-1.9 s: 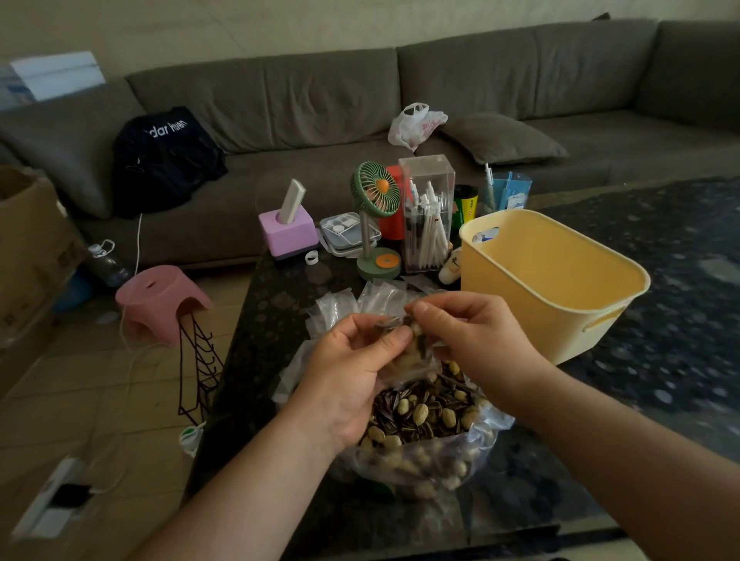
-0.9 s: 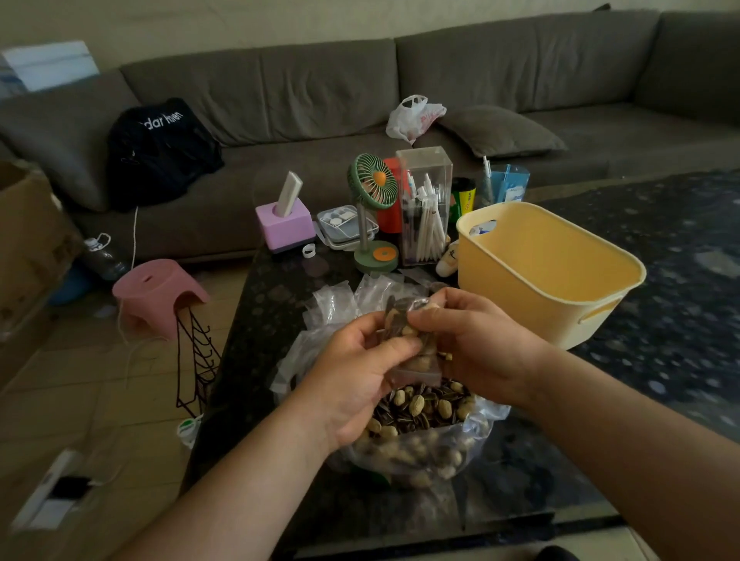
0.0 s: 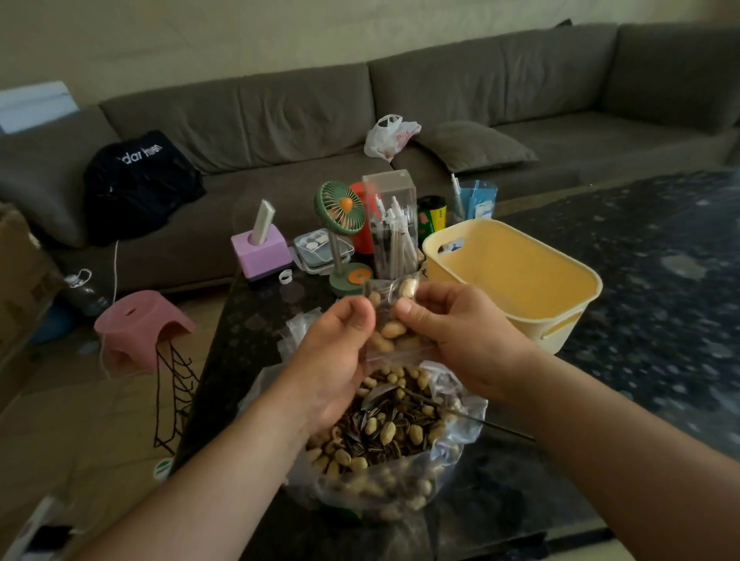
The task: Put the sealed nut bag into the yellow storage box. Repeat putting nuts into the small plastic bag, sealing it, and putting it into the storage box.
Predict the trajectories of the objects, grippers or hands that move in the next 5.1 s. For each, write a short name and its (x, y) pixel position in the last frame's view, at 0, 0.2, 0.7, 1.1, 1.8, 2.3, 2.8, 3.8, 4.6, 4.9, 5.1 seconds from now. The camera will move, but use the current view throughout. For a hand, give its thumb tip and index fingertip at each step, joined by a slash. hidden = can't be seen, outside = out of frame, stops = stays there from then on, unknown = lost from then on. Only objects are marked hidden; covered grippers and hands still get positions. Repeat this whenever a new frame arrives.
small clear zip bag of nuts: (394, 323) (459, 275) (504, 304) (523, 360) hidden hidden hidden hidden hidden hidden hidden
small clear zip bag of nuts: hidden hidden hidden hidden hidden hidden (351, 335) (366, 374) (359, 381) (352, 387) (346, 401)
yellow plastic storage box: (511, 283) (511, 283) (526, 286) (562, 306) (549, 313) stops
long-handled metal ladle: (445, 409) (445, 409) (445, 409) (445, 409) (445, 409) (445, 409) (445, 409) (445, 409) (445, 409) (445, 409) (394, 387)
left hand: (370, 291)/(386, 305) (440, 290)/(446, 293) (475, 296)/(481, 255) (507, 313)/(470, 253) (487, 290)/(498, 286) (340, 349)/(337, 348) (356, 321)/(354, 341) (408, 412)/(382, 319) (395, 407)/(374, 343) (381, 410)/(371, 364) (367, 423)/(364, 382)
right hand: (400, 307)/(390, 308) (473, 259)/(463, 263) (503, 296)/(510, 289) (525, 356)/(537, 349) (492, 304)/(487, 311) (408, 331)/(400, 336) (345, 355)/(361, 333) (371, 365)/(364, 376) (377, 370)/(376, 376) (399, 369)/(407, 379) (431, 403)/(434, 402)

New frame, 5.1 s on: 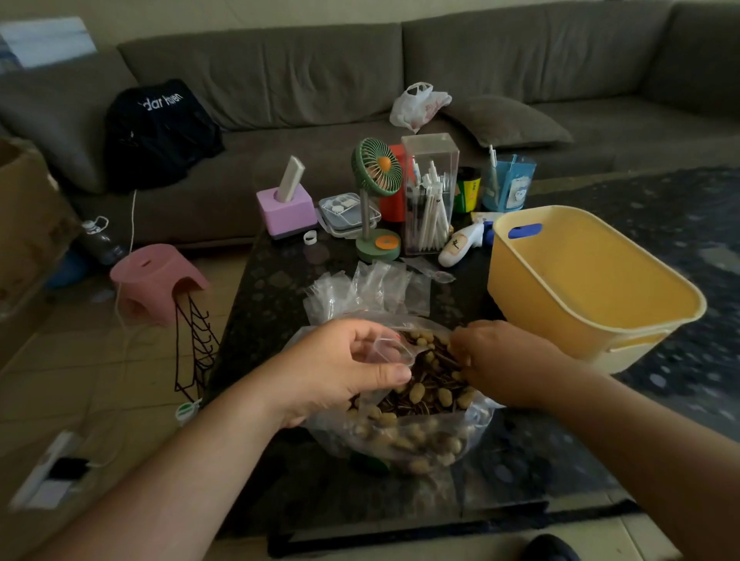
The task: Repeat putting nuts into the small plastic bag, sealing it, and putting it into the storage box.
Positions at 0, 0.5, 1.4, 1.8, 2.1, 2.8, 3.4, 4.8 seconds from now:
small clear zip bag of nuts: (384, 356) (369, 349) (369, 373) (363, 367) (376, 364) (371, 346) (386, 356) (381, 346)
long-handled metal ladle: (425, 350) (484, 406) (431, 302) (446, 320) (468, 311) (502, 280) (489, 256) (478, 274)
left hand: (408, 379)/(401, 341) (396, 358)/(386, 330) (394, 380)/(393, 362) (396, 358)/(376, 339) (406, 360)/(392, 346) (404, 370)/(384, 321) (424, 370)/(393, 322) (410, 356)/(381, 324)
right hand: (462, 369)/(466, 368) (455, 367)/(433, 376) (437, 329)/(457, 351) (421, 348)/(420, 364) (446, 324)/(440, 332) (482, 287)/(470, 314) (453, 272)/(453, 301) (456, 296)/(464, 314)

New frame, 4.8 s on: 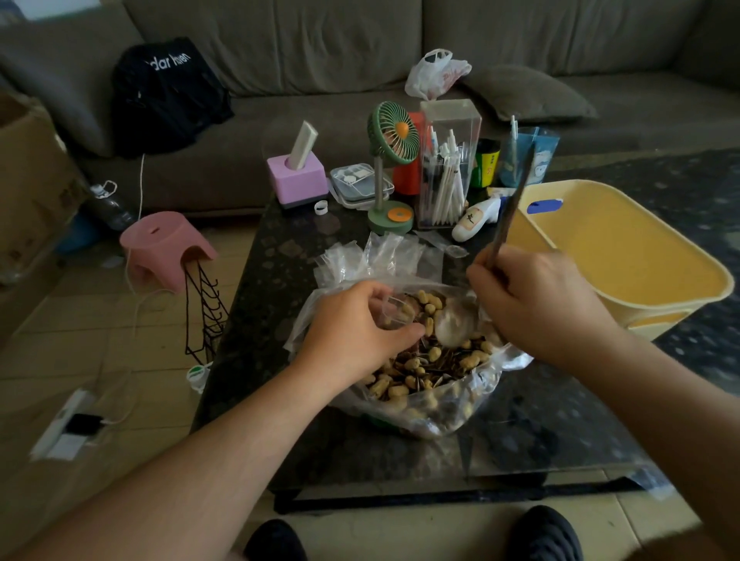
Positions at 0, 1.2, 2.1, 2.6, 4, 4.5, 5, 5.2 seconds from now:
small clear zip bag of nuts: (393, 315) (388, 318) (391, 317) (375, 318) (406, 326) (401, 312) (374, 292) (384, 299)
long-handled metal ladle: (498, 243) (489, 249) (492, 278) (481, 272) (520, 213) (467, 263) (490, 257) (477, 267)
left hand: (422, 326)/(393, 293) (421, 331)/(393, 301) (417, 322)/(402, 303) (403, 323)/(381, 298) (437, 339)/(415, 288) (432, 324)/(388, 256) (403, 299)/(359, 243) (410, 311)/(378, 264)
right hand: (474, 265)/(480, 285) (473, 265)/(484, 287) (470, 288)/(462, 302) (458, 292)/(457, 313) (484, 229)/(477, 244) (442, 259)/(437, 257) (471, 273)/(473, 286) (465, 271)/(470, 281)

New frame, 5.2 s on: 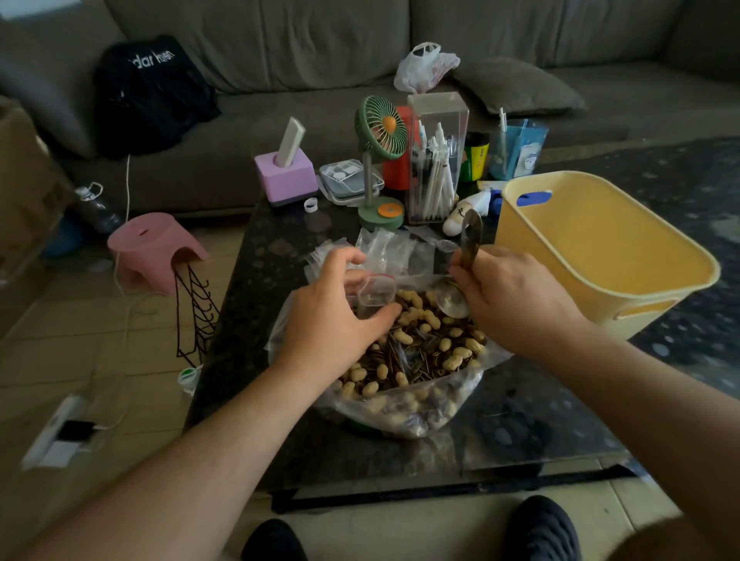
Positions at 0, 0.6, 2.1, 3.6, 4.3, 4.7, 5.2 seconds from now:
small clear zip bag of nuts: (373, 296) (386, 305) (395, 320) (410, 347) (416, 320) (426, 321) (431, 317)
long-handled metal ladle: (466, 261) (475, 254) (501, 221) (494, 366) (545, 377) stops
left hand: (401, 307)/(367, 260) (407, 325)/(397, 283) (419, 323)/(397, 296) (421, 347)/(431, 326) (420, 311)/(424, 293) (447, 353)/(441, 306) (420, 296)/(422, 291)
right hand: (454, 265)/(460, 276) (455, 272)/(457, 292) (463, 235)/(459, 247) (450, 339)/(484, 336) (431, 289)/(433, 295) (437, 289)/(434, 290) (453, 298)/(454, 297)

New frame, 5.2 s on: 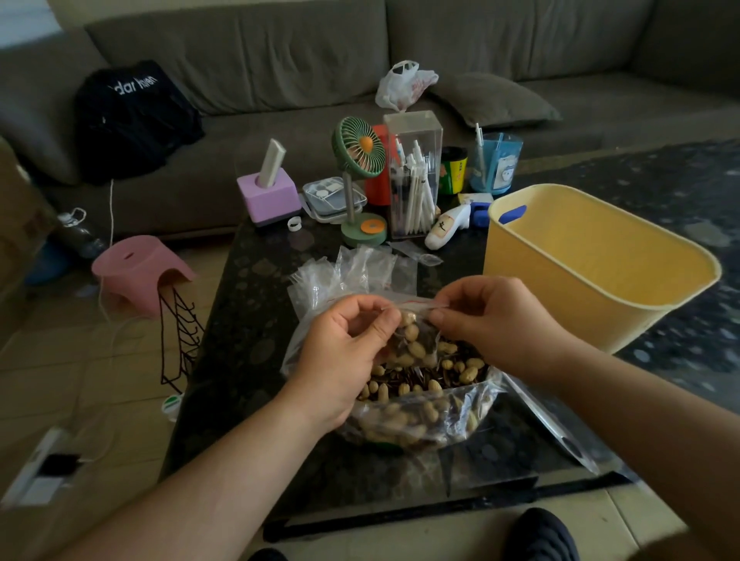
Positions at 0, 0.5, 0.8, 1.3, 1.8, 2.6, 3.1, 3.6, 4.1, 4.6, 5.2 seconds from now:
left hand: (398, 315)/(400, 310) (378, 310)/(388, 309) (377, 311)/(388, 308) (386, 307)/(396, 309) (387, 304)/(393, 305) (395, 311)/(402, 304) (399, 311)/(409, 306) (400, 317)/(404, 314) (399, 314)/(399, 316) (394, 320)/(401, 319) (388, 313)/(392, 314)
right hand: (431, 315)/(432, 314) (434, 311)/(432, 310) (426, 309)/(430, 313) (427, 304)/(427, 308) (427, 303)/(428, 309) (418, 306)/(420, 311) (419, 310)/(422, 312) (409, 318)/(411, 316) (422, 319)/(423, 310) (423, 323)/(415, 305) (421, 319)/(421, 312)

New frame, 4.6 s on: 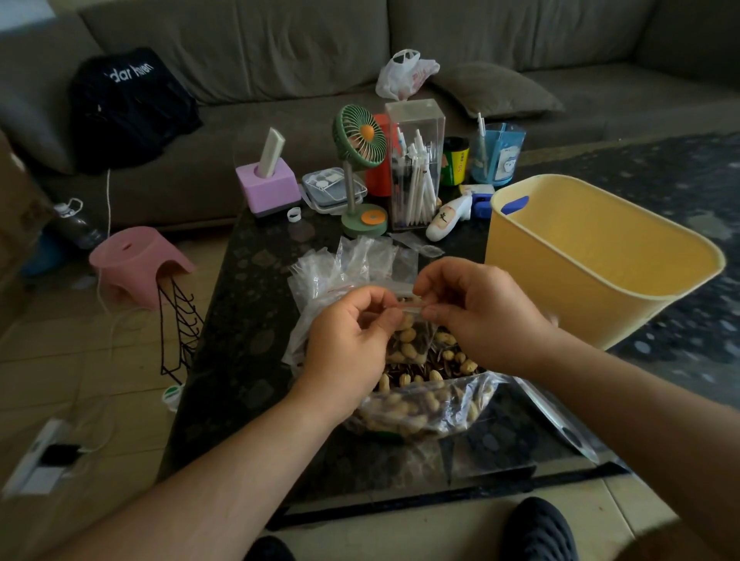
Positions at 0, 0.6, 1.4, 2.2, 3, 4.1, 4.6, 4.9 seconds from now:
small clear zip bag of nuts: (408, 334) (405, 327) (410, 336) (414, 333) (416, 335) (416, 334) (447, 273) (532, 201)
left hand: (395, 310)/(402, 309) (389, 303)/(393, 304) (392, 309)/(402, 312) (402, 309)/(407, 307) (402, 310)/(409, 312) (405, 310)/(408, 309) (402, 231)/(432, 243) (531, 220)/(516, 203)
right hand: (424, 313)/(417, 295) (423, 309)/(423, 302) (413, 317)/(417, 313) (416, 311)/(419, 312) (412, 315)/(418, 318) (429, 311)/(433, 310) (463, 262)/(449, 278) (537, 200)/(514, 207)

